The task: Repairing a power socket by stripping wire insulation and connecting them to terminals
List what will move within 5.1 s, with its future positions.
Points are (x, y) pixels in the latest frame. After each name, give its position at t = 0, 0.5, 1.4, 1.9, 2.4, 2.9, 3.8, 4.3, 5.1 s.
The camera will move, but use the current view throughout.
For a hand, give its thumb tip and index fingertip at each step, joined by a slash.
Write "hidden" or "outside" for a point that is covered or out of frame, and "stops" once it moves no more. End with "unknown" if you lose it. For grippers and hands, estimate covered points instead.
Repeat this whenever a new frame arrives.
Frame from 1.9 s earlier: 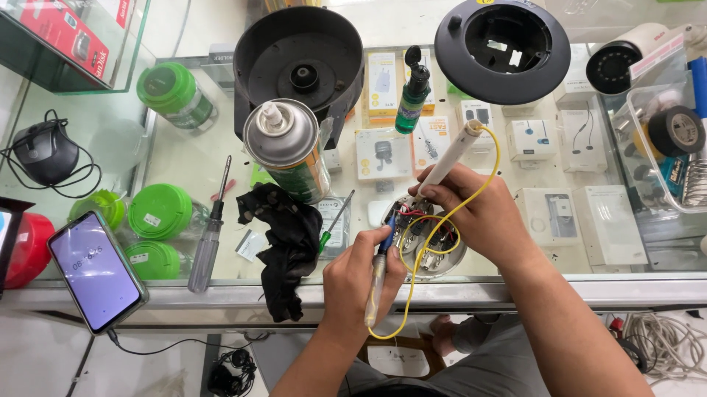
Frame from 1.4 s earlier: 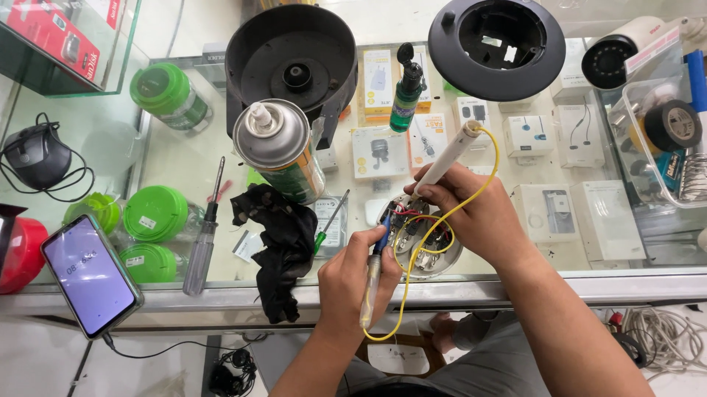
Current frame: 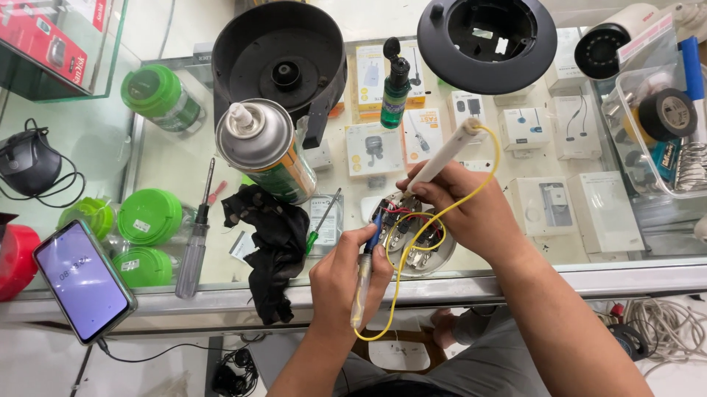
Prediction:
white tester probe with yellow wire: (443, 157) (432, 158) (473, 151) (445, 166) (445, 165) (491, 151) (460, 160) (474, 154) (484, 176)
right hand: (420, 185)/(411, 176) (416, 186)/(407, 186) (443, 184)/(432, 178) (427, 195)/(418, 192) (428, 194)/(419, 192) (459, 180)/(443, 180) (442, 193)/(437, 199) (451, 189)/(436, 192) (459, 205)/(445, 210)

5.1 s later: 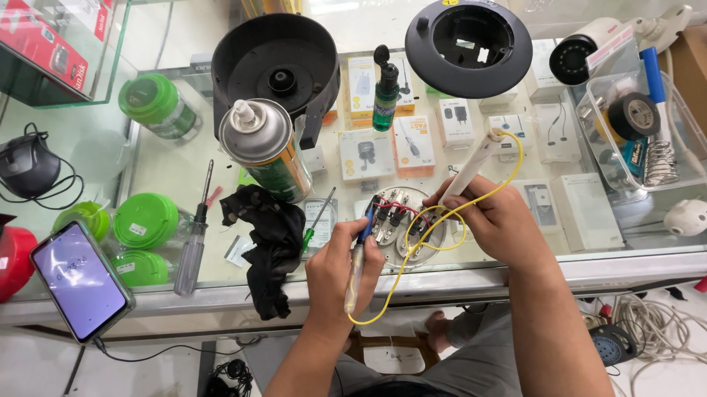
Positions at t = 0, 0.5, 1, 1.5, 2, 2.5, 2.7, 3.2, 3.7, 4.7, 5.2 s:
white tester probe with yellow wire: (470, 169) (581, 217) (511, 252) (493, 302) (491, 300) (482, 304) stops
right hand: (447, 197)/(434, 202) (523, 219)/(505, 205) (464, 253)/(463, 237) (452, 290)/(451, 269) (450, 285)/(446, 270) (454, 290)/(443, 278) (456, 288)/(443, 279) (449, 283)/(443, 272) stops

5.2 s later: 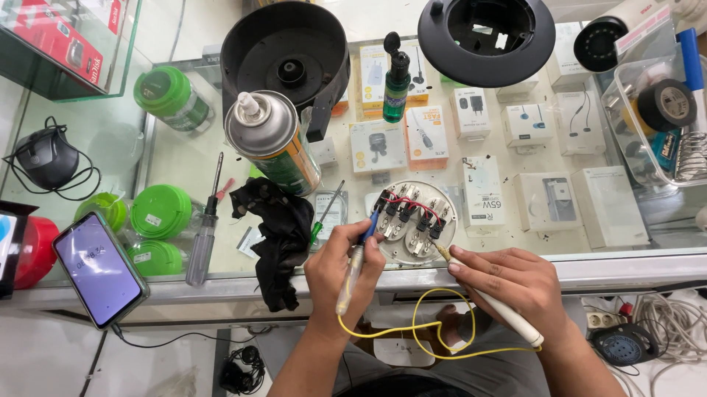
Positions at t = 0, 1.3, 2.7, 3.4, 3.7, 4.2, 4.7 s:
white tester probe with yellow wire: (495, 301) (496, 300) (495, 301) (495, 301) (495, 300) (487, 291) (484, 291)
blue-tipped tester probe: (357, 259) (344, 227) (333, 241) stops
left hand: (372, 239)/(369, 224) (365, 213)/(369, 204) (352, 223)/(360, 221) stops
right hand: (460, 278)/(452, 270) (460, 276)/(452, 268) (461, 275)/(452, 267) (462, 277)/(452, 270) (464, 282)/(447, 267) (450, 273)/(438, 260) (448, 268)/(437, 259)

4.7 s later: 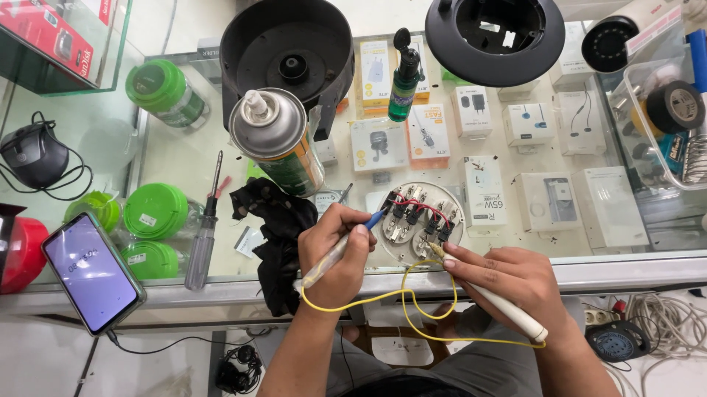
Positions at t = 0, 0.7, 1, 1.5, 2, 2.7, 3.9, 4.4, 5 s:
white tester probe with yellow wire: (496, 297) (483, 300) (481, 298) (481, 293) (489, 293) (506, 298) (509, 298) (529, 297) (530, 259)
blue-tipped tester probe: (339, 246) (341, 248) (344, 253) (343, 252) (347, 250) (372, 268) (380, 268) (387, 260) (405, 270)
round white power socket: (422, 223) (422, 223) (422, 223) (422, 223) (422, 223) (422, 223) (422, 223) (422, 223) (450, 208)
left hand: (361, 228)/(369, 225) (359, 229)/(367, 224) (361, 231)/(366, 225) (359, 229)/(365, 219) (365, 230)/(372, 220) (389, 250)/(384, 228) (397, 251)/(390, 231) (409, 244)/(398, 222) (440, 255)/(430, 242)
right hand: (458, 273)/(447, 263) (453, 275)/(444, 265) (449, 274)/(445, 264) (451, 271)/(448, 263) (453, 272)/(449, 260) (476, 271)/(460, 261) (484, 303)/(460, 259) (484, 282)/(476, 266) (494, 241)/(483, 228)

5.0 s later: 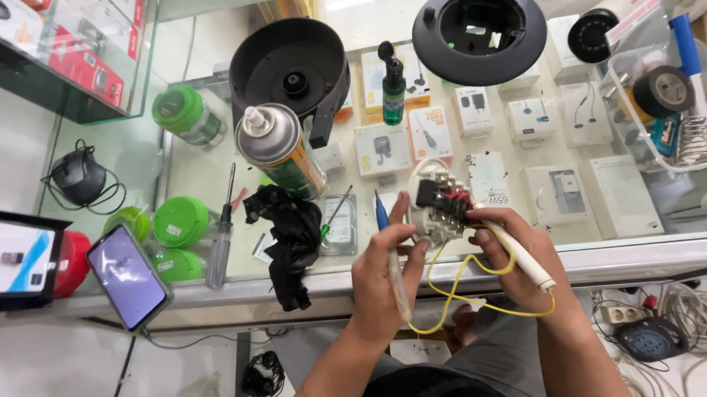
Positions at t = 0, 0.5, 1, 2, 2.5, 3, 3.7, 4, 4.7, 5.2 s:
white tester probe with yellow wire: (514, 247) (517, 251) (515, 255) (517, 257) (519, 258) (526, 251) (535, 245) (541, 243) (502, 280) (588, 218)
blue-tipped tester probe: (392, 260) (394, 274) (390, 279) (390, 275) (390, 263) (398, 246) (384, 266) (393, 257) (475, 274) (561, 220)
left hand: (424, 245)/(413, 234) (430, 254)/(415, 250) (414, 256)/(411, 251) (416, 251)/(410, 242) (417, 239)/(409, 230) (427, 233)/(413, 216) (394, 250)/(383, 223) (405, 244)/(395, 230) (475, 287)/(494, 247) (506, 269)/(529, 219)
right hand: (479, 232)/(471, 221) (480, 235)/(471, 223) (478, 236)/(468, 220) (480, 238)/(469, 222) (484, 236)/(472, 223) (492, 231)/(479, 218) (501, 225)/(487, 208) (510, 219)/(495, 205) (502, 284)/(502, 221) (562, 226)/(568, 153)

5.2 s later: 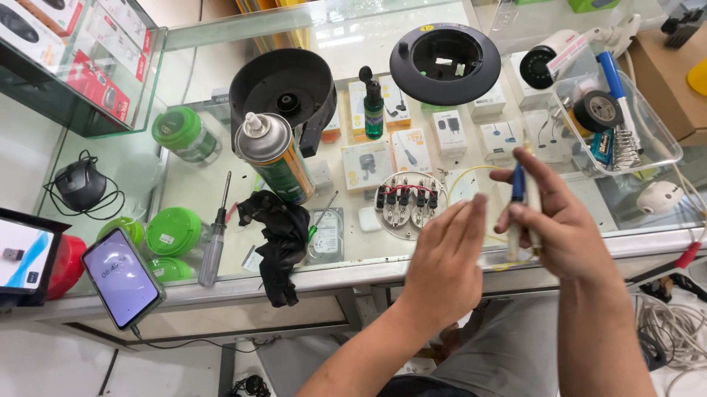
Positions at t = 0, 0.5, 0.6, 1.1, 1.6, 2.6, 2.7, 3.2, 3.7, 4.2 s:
white tester probe with yellow wire: (534, 204) (499, 150) (498, 150) (493, 171) stops
blue-tipped tester probe: (516, 210) (503, 165) (501, 164) (503, 151) stops
small green screwdriver: (320, 218) (320, 218) (323, 215) (345, 192) (404, 138) (432, 133) (432, 132) (432, 135) (437, 147) (432, 151)
left hand: (469, 251)/(481, 199) (327, 244)/(320, 218) (323, 242)/(311, 220) (339, 210)/(336, 202) (416, 119)/(403, 135) (425, 128)/(443, 104) (426, 126)/(444, 104) (423, 127)/(442, 105) (429, 141)/(440, 136) (453, 139)/(434, 128)
right hand: (513, 211)/(515, 150) (496, 168)/(499, 139) (497, 166)/(499, 134) (432, 237)/(443, 159) (416, 219)/(419, 151) (429, 174)/(439, 169) (431, 172)/(438, 167) (428, 175)/(443, 172) (436, 183)/(429, 188) (445, 170)/(442, 186)

